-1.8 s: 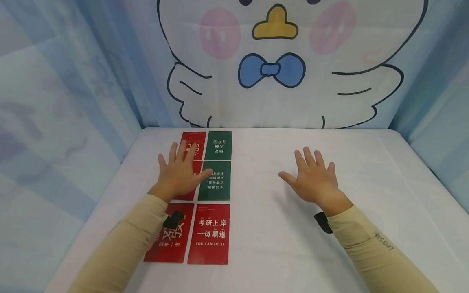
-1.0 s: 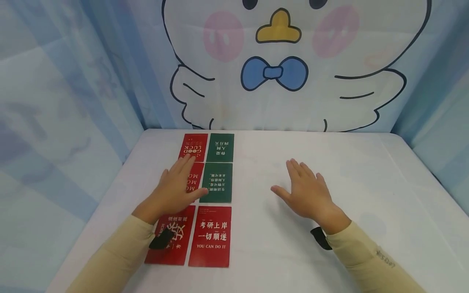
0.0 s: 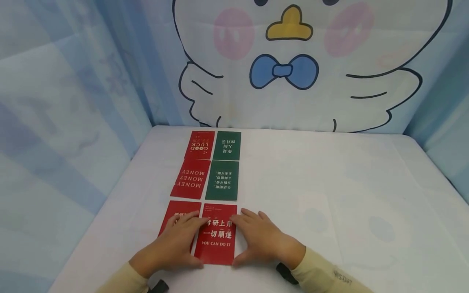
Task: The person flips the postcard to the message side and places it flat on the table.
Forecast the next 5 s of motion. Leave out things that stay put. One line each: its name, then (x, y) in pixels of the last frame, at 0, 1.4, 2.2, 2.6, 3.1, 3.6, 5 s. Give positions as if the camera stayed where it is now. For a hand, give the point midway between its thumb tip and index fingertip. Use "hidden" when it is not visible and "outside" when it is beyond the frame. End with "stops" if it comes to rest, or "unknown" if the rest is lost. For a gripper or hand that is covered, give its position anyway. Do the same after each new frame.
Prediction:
red YOU CAN DO IT postcard: (217, 232) (217, 214) (218, 227) (216, 232) stops
left hand: (211, 240) (204, 205) (209, 220) (208, 224) (207, 231) (215, 194) (213, 171)
right hand: (232, 238) (235, 208) (230, 222) (229, 227) (228, 227) (236, 193) (238, 172)

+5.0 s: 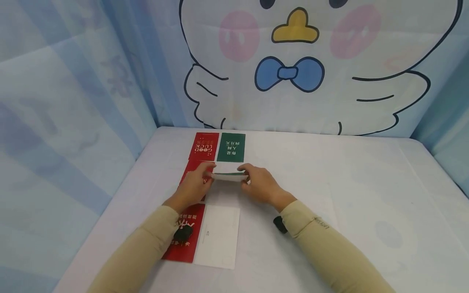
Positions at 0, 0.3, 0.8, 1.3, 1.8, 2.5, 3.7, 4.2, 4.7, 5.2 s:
left hand: (218, 173) (215, 162) (219, 166) (218, 170) (219, 177) (219, 181) (227, 152) (230, 152) (226, 145) (218, 132)
right hand: (242, 174) (246, 159) (244, 165) (242, 170) (241, 178) (241, 181) (240, 153) (239, 153) (243, 144) (246, 132)

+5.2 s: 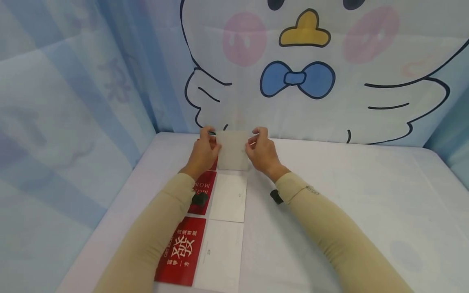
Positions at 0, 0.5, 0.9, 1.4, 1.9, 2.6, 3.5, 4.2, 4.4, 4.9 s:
red GOOD LUCK postcard: (208, 155) (208, 155) (208, 155) (208, 155) (208, 155) (208, 155) (204, 154) (204, 154) (204, 153) (198, 147)
left hand: (220, 139) (226, 149) (228, 151) (228, 157) (226, 158) (223, 156) (198, 159) (199, 160) (199, 159) (191, 145)
right hand: (251, 139) (247, 147) (247, 151) (247, 153) (247, 154) (243, 155) (213, 164) (214, 165) (213, 165) (214, 146)

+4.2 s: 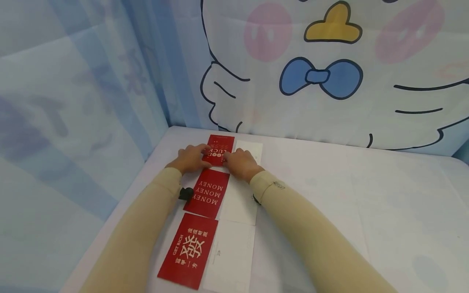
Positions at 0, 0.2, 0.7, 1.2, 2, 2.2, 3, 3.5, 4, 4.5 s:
red GOOD LUCK postcard: (218, 151) (217, 151) (212, 145) (216, 135) (218, 148) (218, 148) (218, 153) stops
left hand: (212, 157) (211, 156) (205, 142) (203, 133) (209, 150) (209, 152) (211, 155) (207, 156) (202, 191) (196, 199)
right hand: (226, 163) (226, 163) (228, 144) (233, 132) (229, 151) (229, 154) (228, 158) (224, 160) (217, 196) (211, 205)

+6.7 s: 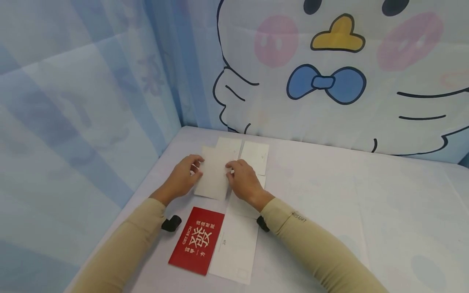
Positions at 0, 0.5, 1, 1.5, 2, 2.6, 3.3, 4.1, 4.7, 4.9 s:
red MONEY postcard: (215, 173) (215, 181) (215, 185) stops
red GET RICH postcard: (198, 238) (198, 238) (198, 238) (198, 238) (198, 238) (197, 237) (195, 229) (197, 218) (198, 226) (197, 228)
left hand: (204, 166) (209, 176) (208, 182) (209, 182) (203, 187) (187, 249) (181, 232) (186, 206) (191, 217) (191, 218)
right hand: (228, 170) (228, 179) (227, 183) (226, 184) (221, 193) (209, 257) (211, 239) (213, 215) (215, 224) (214, 226)

